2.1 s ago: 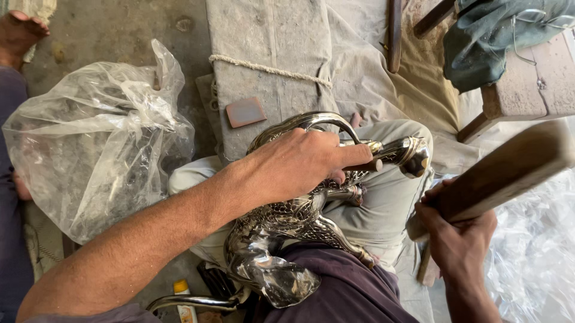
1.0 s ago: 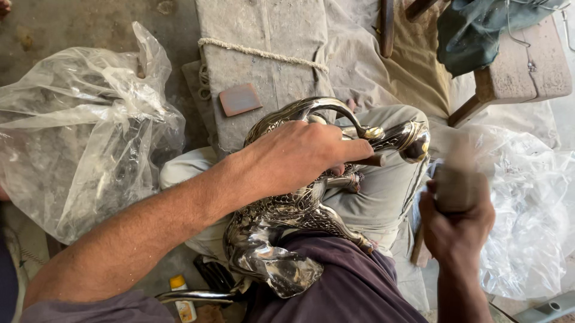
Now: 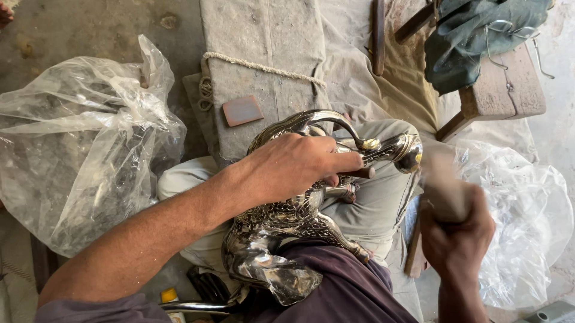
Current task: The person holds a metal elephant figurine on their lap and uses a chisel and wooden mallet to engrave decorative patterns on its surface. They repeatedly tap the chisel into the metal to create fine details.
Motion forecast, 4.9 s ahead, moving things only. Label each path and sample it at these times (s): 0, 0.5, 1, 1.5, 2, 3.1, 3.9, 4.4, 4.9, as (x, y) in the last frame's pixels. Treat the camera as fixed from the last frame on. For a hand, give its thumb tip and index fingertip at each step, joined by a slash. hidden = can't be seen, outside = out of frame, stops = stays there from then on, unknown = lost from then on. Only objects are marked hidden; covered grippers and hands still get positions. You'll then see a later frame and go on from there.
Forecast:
small metal chisel: (359, 173) (359, 174) (359, 177) (357, 172) (263, 139) (280, 130) (284, 136) (283, 140) (291, 149)
wooden mallet stick: (446, 187) (497, 190) (421, 190) (488, 183) (514, 106) (386, 59) (361, 71) (374, 73) (370, 88)
left hand: (335, 172)/(354, 162) (339, 168)/(357, 162) (339, 169)/(350, 169) (334, 166)/(350, 162) (285, 141)/(272, 134) (299, 139)/(288, 134) (302, 142)/(294, 143) (303, 146)/(299, 147) (307, 151)/(306, 147)
right hand: (426, 201)/(445, 192) (420, 207)/(440, 189) (429, 200)/(445, 189) (421, 201)/(429, 192) (475, 166)/(512, 127) (391, 73)/(359, 46) (382, 69)/(331, 37) (392, 73)/(341, 41) (384, 79)/(335, 50)

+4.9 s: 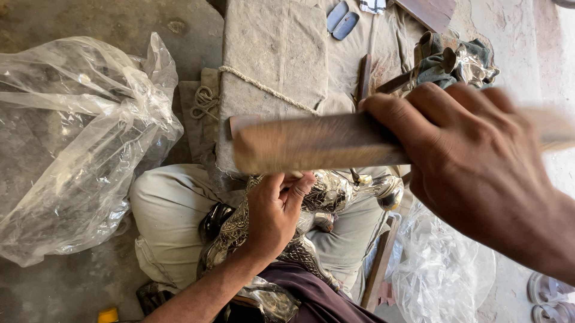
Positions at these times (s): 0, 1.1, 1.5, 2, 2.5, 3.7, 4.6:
small metal chisel: (295, 176) hidden hidden hidden (268, 148) (290, 141) (299, 142)
wooden mallet stick: (391, 139) (408, 155) (393, 169) (403, 167) (423, 143) (410, 85) (410, 78)
left hand: (311, 180)/(308, 177) (308, 190)/(304, 188) (307, 201)/(304, 200) (300, 202)/(298, 194) (283, 151)/(269, 137) (306, 152)/(291, 148) (316, 152)/(302, 149)
right hand: (401, 135)/(371, 104) (395, 146)/(366, 117) (405, 165)/(367, 151) (388, 154)/(364, 135) (449, 151)/(439, 112) (404, 82)/(392, 76) (412, 75)/(395, 64)

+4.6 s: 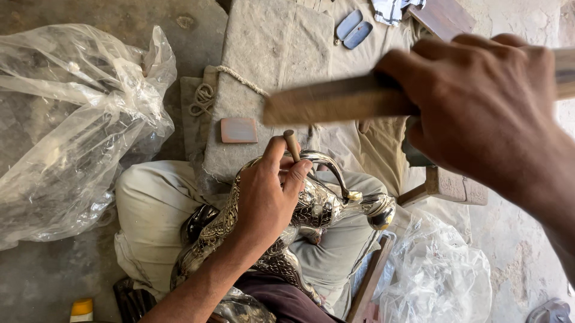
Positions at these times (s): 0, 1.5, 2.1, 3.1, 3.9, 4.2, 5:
small metal chisel: (294, 149) (311, 149) (312, 153) (329, 163) (331, 165) (332, 168) (304, 178)
wooden mallet stick: (409, 92) (414, 111) (425, 125) (437, 150) (434, 146) (424, 136) (394, 153)
left hand: (310, 160)/(296, 156) (320, 168)/(313, 154) (326, 171)/(314, 155) (332, 178)/(328, 164) (336, 181)/(332, 164) (334, 186)/(329, 170) (315, 191)/(309, 186)
right hand: (412, 89)/(395, 76) (436, 126)/(423, 108) (438, 138)/(424, 117) (440, 153)/(437, 137) (454, 165)/(445, 141) (457, 167)/(446, 137) (429, 171)/(426, 128)

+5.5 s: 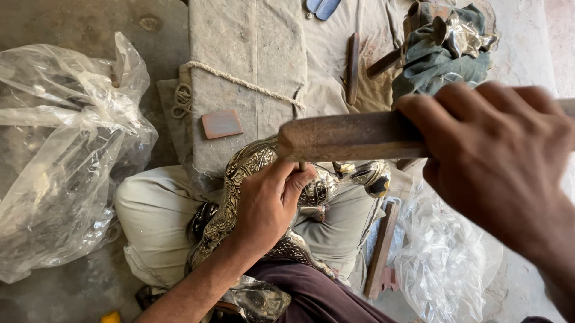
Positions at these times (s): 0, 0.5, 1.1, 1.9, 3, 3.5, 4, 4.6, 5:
engraved metal elephant figurine: (287, 229) (287, 229) (287, 229) (287, 229) (287, 229) (287, 229) (287, 229) (287, 229) (257, 219)
small metal chisel: (302, 167) (300, 172) (298, 164) (304, 155) (313, 161) (323, 167) (326, 169) (280, 185) (247, 190)
wooden mallet stick: (413, 133) (403, 141) (407, 138) (452, 152) (393, 140) (444, 164) (450, 167) (411, 181) (410, 188)
left hand: (311, 174)/(308, 167) (313, 178)/(305, 168) (309, 173)/(301, 167) (309, 175)/(308, 151) (321, 183)/(312, 161) (330, 187)/(324, 162) (322, 186)/(329, 164) (293, 203)/(292, 189) (151, 291)/(148, 292)
right hand: (430, 133)/(419, 107) (423, 147)/(406, 116) (421, 138)/(413, 122) (426, 165)/(425, 147) (418, 170)/(420, 160) (417, 175)/(419, 167) (419, 187)/(417, 177) (403, 203)/(415, 193) (375, 203)/(379, 170)

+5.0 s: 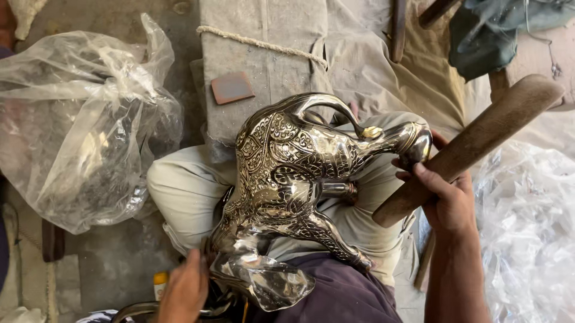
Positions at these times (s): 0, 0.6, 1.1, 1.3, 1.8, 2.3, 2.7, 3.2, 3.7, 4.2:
small metal chisel: (259, 151) (222, 161) (195, 168) (283, 134) (322, 150) (305, 135) (356, 163) (371, 179) stops
wooden mallet stick: (467, 151) (446, 94) (458, 155) (493, 175) (470, 158) (477, 162) (486, 162) (486, 202) (448, 194) (493, 203)
left hand: (205, 255)/(203, 257) (229, 302)/(223, 288) (217, 181)/(206, 172) (296, 153)/(288, 127) (333, 166)/(331, 142) (321, 159)/(310, 122) (343, 173)/(360, 150) (333, 162)/(346, 164) stops
right hand: (420, 172)/(427, 134) (410, 115)/(411, 114) (427, 169)/(439, 166) (458, 195)/(480, 177) (442, 198)/(472, 164) (455, 198)/(487, 170) (444, 193)/(473, 178) (438, 197)/(461, 185) (436, 188)/(456, 185) (434, 206)/(456, 192)

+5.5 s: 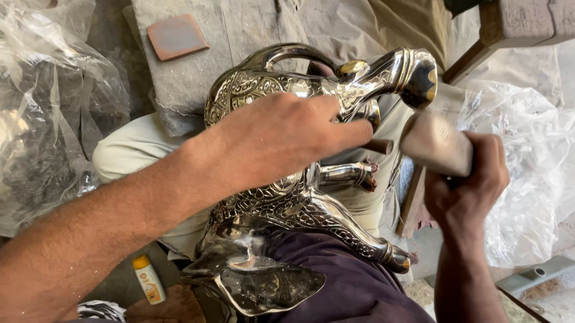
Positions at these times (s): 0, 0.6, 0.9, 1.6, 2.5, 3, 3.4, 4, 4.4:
small metal chisel: (377, 145) (290, 118) (295, 117) (293, 122) (295, 131) (297, 129) (306, 115) (300, 107) (300, 103)
wooden mallet stick: (440, 145) (537, 99) (501, 17) (391, 79) (416, 100) (395, 96) (398, 75) (363, 54) outside
left hand: (333, 123)/(340, 121) (311, 139)/(309, 104) (310, 139)/(304, 115) (310, 142)/(304, 124) (310, 150)/(312, 135) (313, 147)/(306, 134) (314, 144)/(315, 118) (314, 135)/(314, 110) (312, 127)/(315, 105)
right hand: (441, 149)/(459, 144) (453, 158)/(480, 129) (436, 111)/(464, 51) (461, 106)/(480, 48) (451, 98)/(453, 73) (449, 107)/(449, 68) (432, 117)/(467, 71) (437, 73)/(447, 55) (454, 58)/(479, 23)

